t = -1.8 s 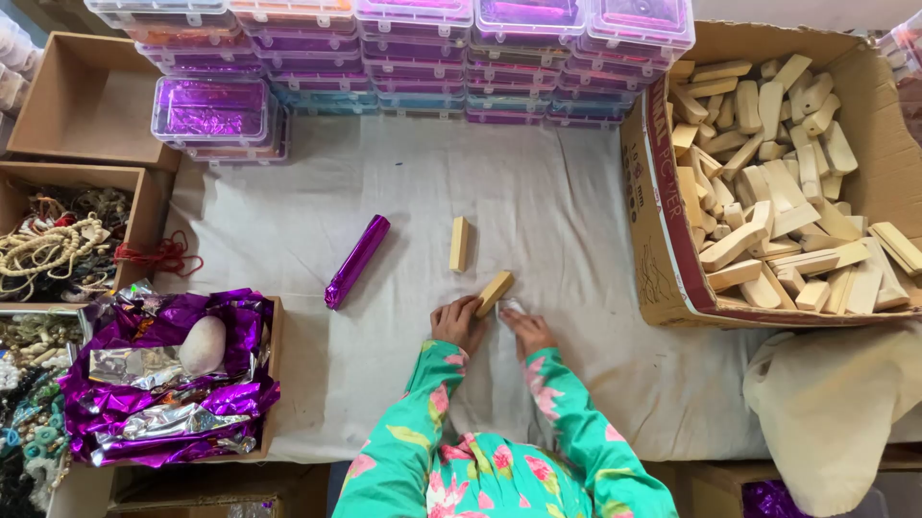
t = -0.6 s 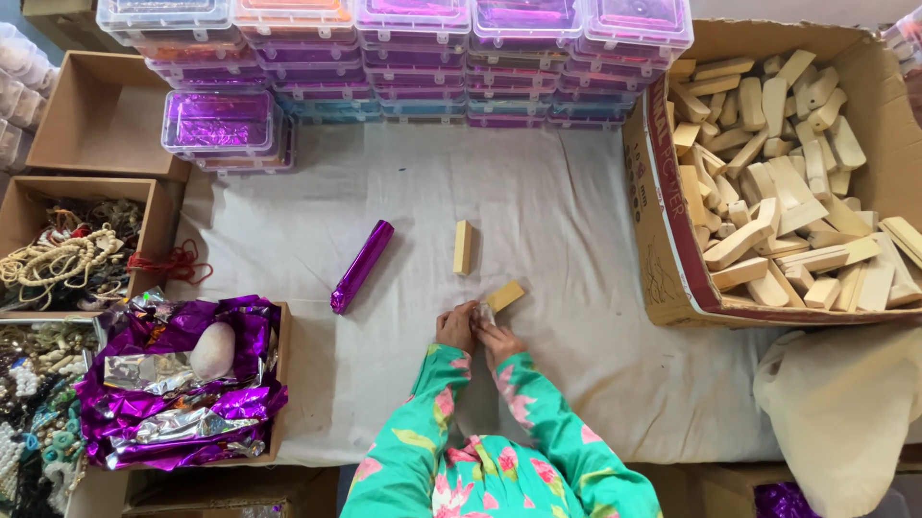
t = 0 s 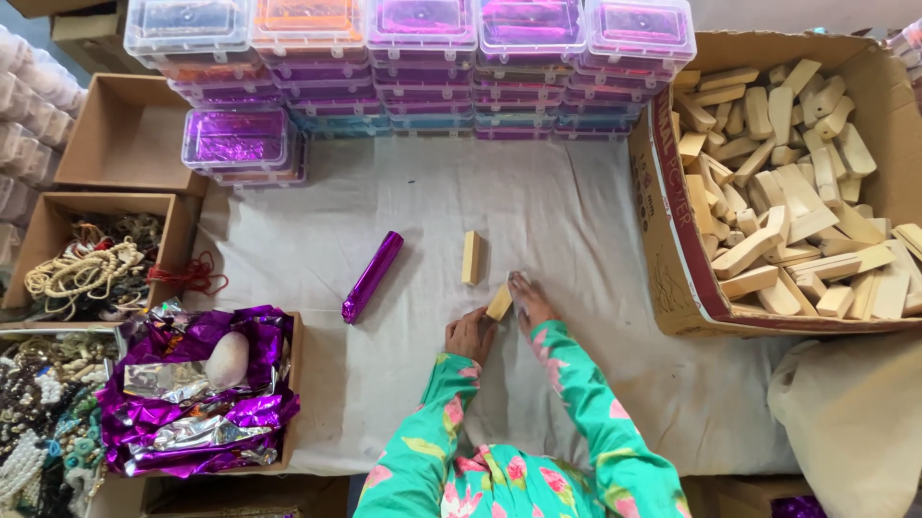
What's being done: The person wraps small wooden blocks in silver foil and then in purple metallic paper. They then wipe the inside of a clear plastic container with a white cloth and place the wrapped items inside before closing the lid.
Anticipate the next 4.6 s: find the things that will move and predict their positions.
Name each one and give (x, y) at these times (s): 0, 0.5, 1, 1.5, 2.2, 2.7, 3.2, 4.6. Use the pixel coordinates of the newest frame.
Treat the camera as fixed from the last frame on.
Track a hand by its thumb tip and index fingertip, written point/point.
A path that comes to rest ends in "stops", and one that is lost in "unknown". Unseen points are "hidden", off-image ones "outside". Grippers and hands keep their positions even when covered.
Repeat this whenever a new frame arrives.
plain wooden block: (501, 301) (532, 293) (580, 294) stops
grooved wooden block: (471, 258) (471, 258) (471, 258) (472, 255) (504, 298) (498, 303) stops
small white cloth: (516, 279) (520, 303) (550, 314) (556, 317) (538, 309) (509, 289) (509, 291) (500, 282)
left hand: (495, 327)/(484, 307) (486, 324)/(485, 312) (486, 322)/(486, 313) (476, 278)/(458, 271) (483, 306)/(487, 301) (479, 309)/(486, 304) (477, 307)/(485, 304) (473, 306)/(481, 303)
right hand: (527, 306)/(519, 276) (515, 311)/(515, 296) (540, 331)/(539, 314) (540, 331)/(540, 314) (540, 315)/(545, 298) (506, 305)/(503, 283) (486, 333)/(504, 286) (487, 323)/(506, 274)

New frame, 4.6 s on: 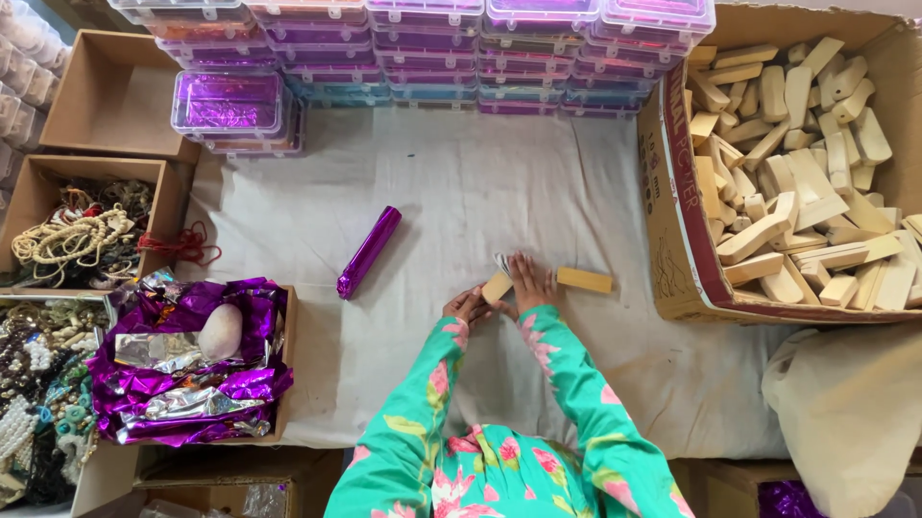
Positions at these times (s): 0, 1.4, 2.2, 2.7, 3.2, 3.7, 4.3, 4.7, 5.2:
small white cloth: (506, 265) (505, 273) (479, 290) (542, 273) (516, 274) (519, 271) (506, 289) (525, 276) (507, 293)
left hand: (476, 288)/(485, 285) (478, 291)/(486, 287) (473, 287)/(481, 287) (497, 313)/(498, 292) stops
right hand: (490, 306)/(512, 256) (486, 325)/(510, 270) (480, 331)/(487, 286) (555, 295)/(544, 267) (528, 298)/(518, 269) (515, 314)/(505, 290) (511, 308)/(505, 284) (522, 288)/(521, 276) (520, 311)/(506, 295)

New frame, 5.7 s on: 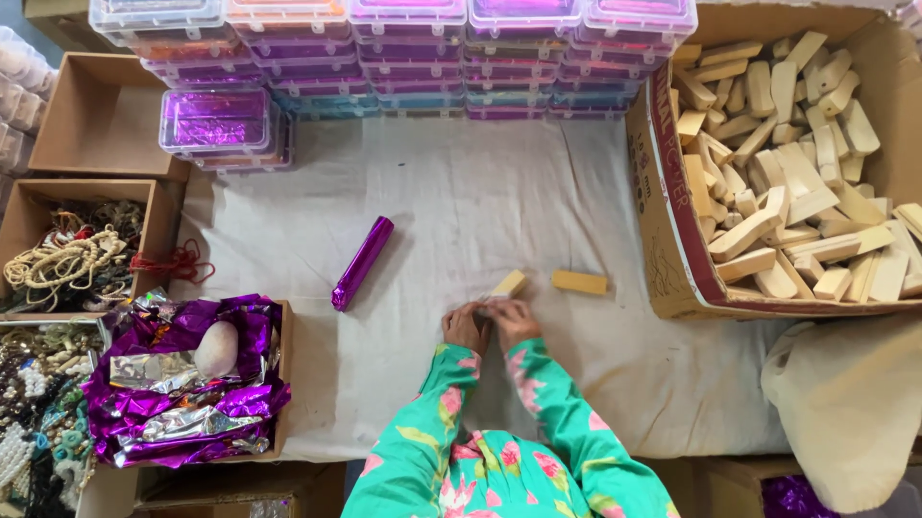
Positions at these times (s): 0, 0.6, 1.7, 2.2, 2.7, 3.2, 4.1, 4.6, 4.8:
small white cloth: (490, 304) (485, 310) (489, 305) (490, 307) (489, 306) (490, 301) (526, 288) (533, 304) (529, 287)
right hand: (501, 318)/(488, 307) (498, 318)/(486, 308) (501, 315)/(486, 305) (501, 319)/(485, 307) (494, 320)/(482, 310) (501, 315)/(482, 305) (535, 303)/(521, 286) (546, 318)/(529, 305) (539, 306)/(525, 289)

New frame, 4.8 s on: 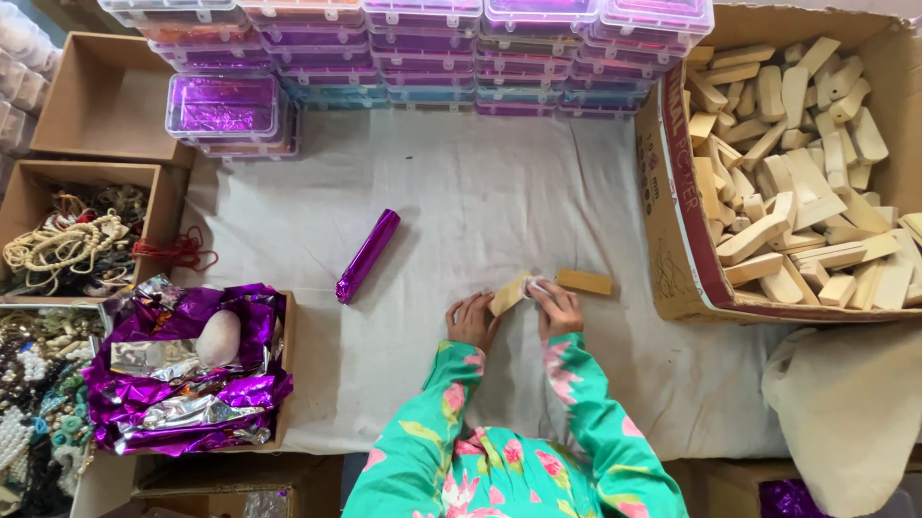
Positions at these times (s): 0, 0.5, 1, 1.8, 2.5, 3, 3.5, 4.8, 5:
small white cloth: (534, 285) (517, 285) (535, 275) (500, 302) (497, 300) (498, 300) (498, 302) (508, 275) (493, 294)
right hand: (543, 304)/(531, 286) (528, 305)/(509, 286) (547, 299)/(534, 274) (518, 315)/(497, 301) (512, 318)/(497, 302) (513, 319)/(494, 301) (514, 320)/(496, 303) (522, 293)/(502, 276) (508, 314)/(495, 303)

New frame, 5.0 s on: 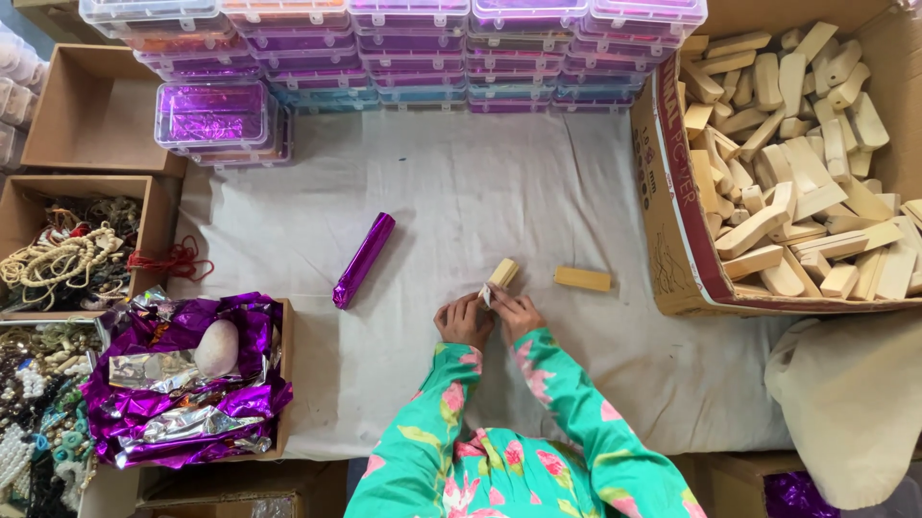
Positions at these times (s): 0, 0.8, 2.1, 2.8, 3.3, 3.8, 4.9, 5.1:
plain wooden block: (582, 278) (582, 278) (564, 297) (520, 299) (514, 298) (511, 298) (499, 285) (499, 285)
small white cloth: (490, 294) (525, 268) (586, 245) (586, 245) (586, 245) (586, 245) (595, 239) (594, 243)
left hand: (488, 313)/(481, 297) (495, 317)/(488, 299) (493, 312)/(485, 294) (480, 311)/(477, 290) (487, 306)/(488, 283) (484, 308)/(480, 280) (474, 326)/(434, 291) (464, 361)/(434, 331)
right hand: (505, 313)/(492, 303) (533, 288)/(521, 267) (567, 308)/(563, 287) (539, 292)/(547, 269) (533, 307)/(538, 273) (528, 308)/(526, 280) (549, 287)/(582, 248) (559, 306)/(616, 265)

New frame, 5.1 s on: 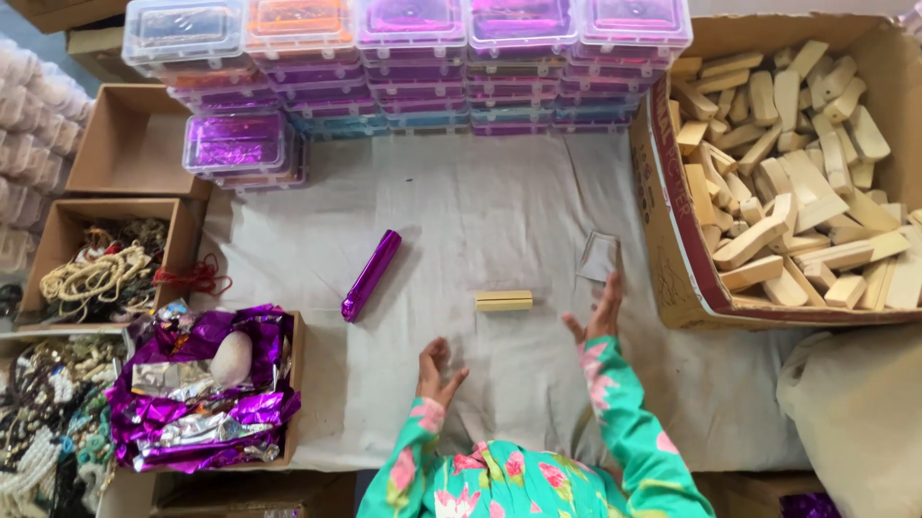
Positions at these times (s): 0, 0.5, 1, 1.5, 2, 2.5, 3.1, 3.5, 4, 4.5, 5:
white egg-shaped stone: (232, 360) (232, 360) (232, 360) (232, 360) (222, 347) (132, 368) (100, 387) (80, 386) (224, 349) (166, 382) (166, 382)
purple and silver foil sheet: (193, 370) (193, 370) (193, 370) (193, 370) (193, 370) (193, 370) (230, 334) (224, 315) (323, 294) (416, 299) (443, 307)
left hand: (468, 370)/(438, 340) (460, 406)/(460, 387) (444, 418)/(441, 403) (263, 419)/(256, 420) (255, 353)/(211, 332) (147, 361)/(120, 362) (115, 381)/(100, 376) (104, 378)/(84, 372) (257, 354)/(233, 344) (364, 356)/(341, 307) (425, 346)/(411, 322)
right hand: (558, 315)/(614, 274) (517, 355)/(555, 307) (518, 351)/(552, 300) (532, 325)/(563, 297) (436, 336)/(442, 311) (244, 363)/(228, 346) (239, 387)/(242, 375) (290, 307)/(257, 319) (402, 283)/(358, 287) (485, 310)/(442, 307) (505, 300)/(454, 304)

